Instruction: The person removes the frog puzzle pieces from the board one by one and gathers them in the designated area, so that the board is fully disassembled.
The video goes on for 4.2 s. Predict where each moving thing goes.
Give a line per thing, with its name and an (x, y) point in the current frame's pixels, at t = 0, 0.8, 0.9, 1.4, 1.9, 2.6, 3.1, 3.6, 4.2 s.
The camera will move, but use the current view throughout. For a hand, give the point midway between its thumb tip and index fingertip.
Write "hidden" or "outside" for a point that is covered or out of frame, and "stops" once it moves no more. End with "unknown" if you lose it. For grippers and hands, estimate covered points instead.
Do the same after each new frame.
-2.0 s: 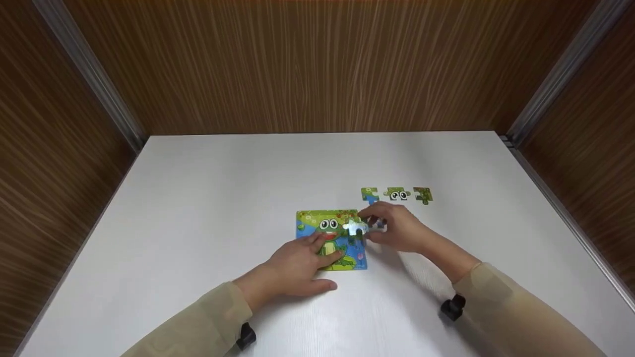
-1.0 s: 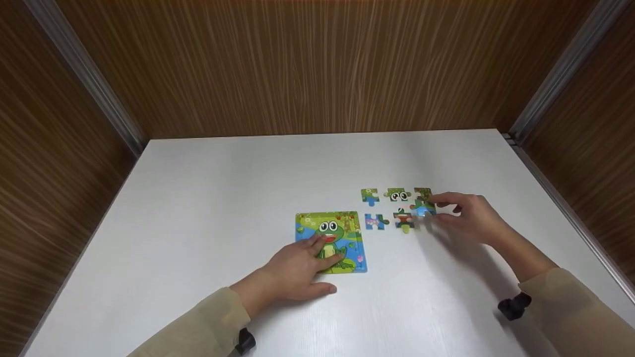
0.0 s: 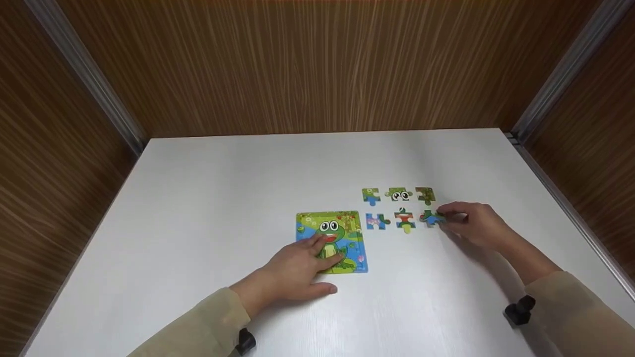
right hand: (446, 218) (444, 218) (446, 217) (445, 218) (444, 218) (444, 217) (447, 215) (446, 215) (430, 206)

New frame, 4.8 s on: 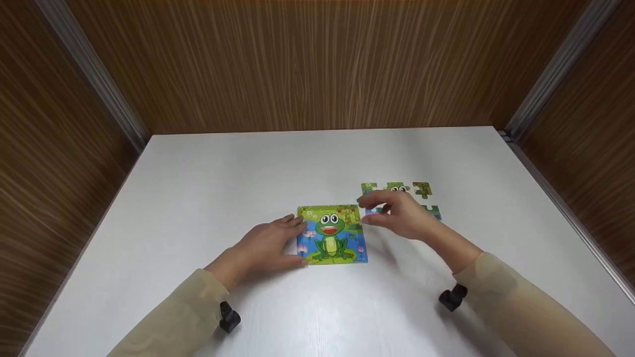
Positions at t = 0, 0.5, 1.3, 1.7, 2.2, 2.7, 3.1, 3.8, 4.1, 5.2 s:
right hand: (365, 210) (326, 236) (321, 241) (321, 241) (322, 242) (322, 241) (320, 242) (318, 245) stops

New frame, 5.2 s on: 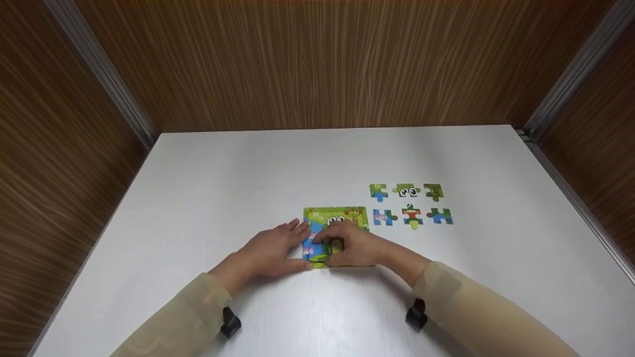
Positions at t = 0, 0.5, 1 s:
right hand: (325, 250) (327, 246) (334, 239)

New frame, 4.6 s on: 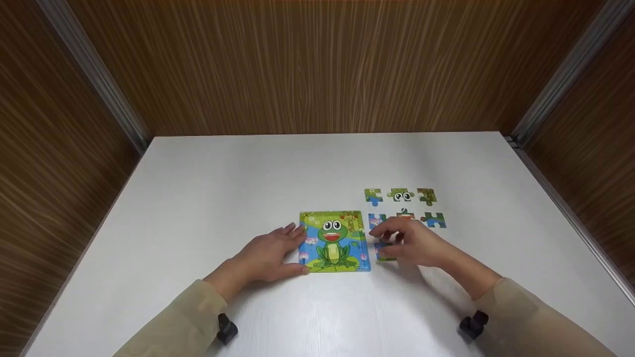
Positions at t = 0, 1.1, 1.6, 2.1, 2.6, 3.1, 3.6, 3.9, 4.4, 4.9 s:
right hand: (379, 243) (347, 252) (344, 250) (345, 254) stops

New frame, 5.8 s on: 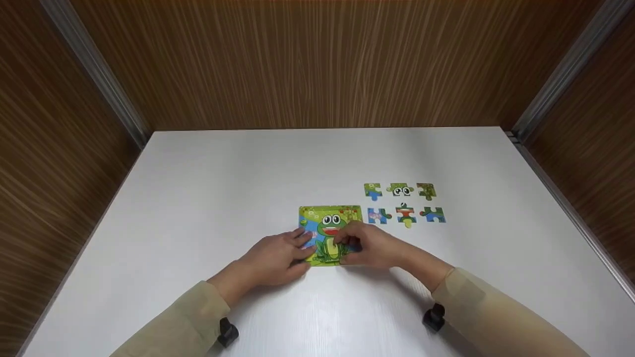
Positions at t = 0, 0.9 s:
right hand: (343, 250) (351, 239)

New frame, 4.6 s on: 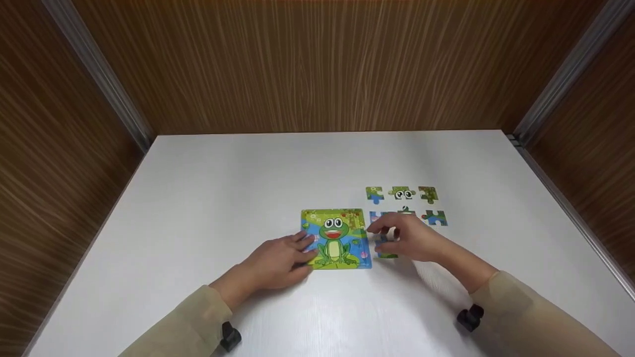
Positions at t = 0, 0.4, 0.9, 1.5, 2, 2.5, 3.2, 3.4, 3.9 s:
right hand: (377, 239) (361, 246) (357, 250) (356, 250) (356, 250) (355, 249) (355, 249) (357, 252) (363, 248)

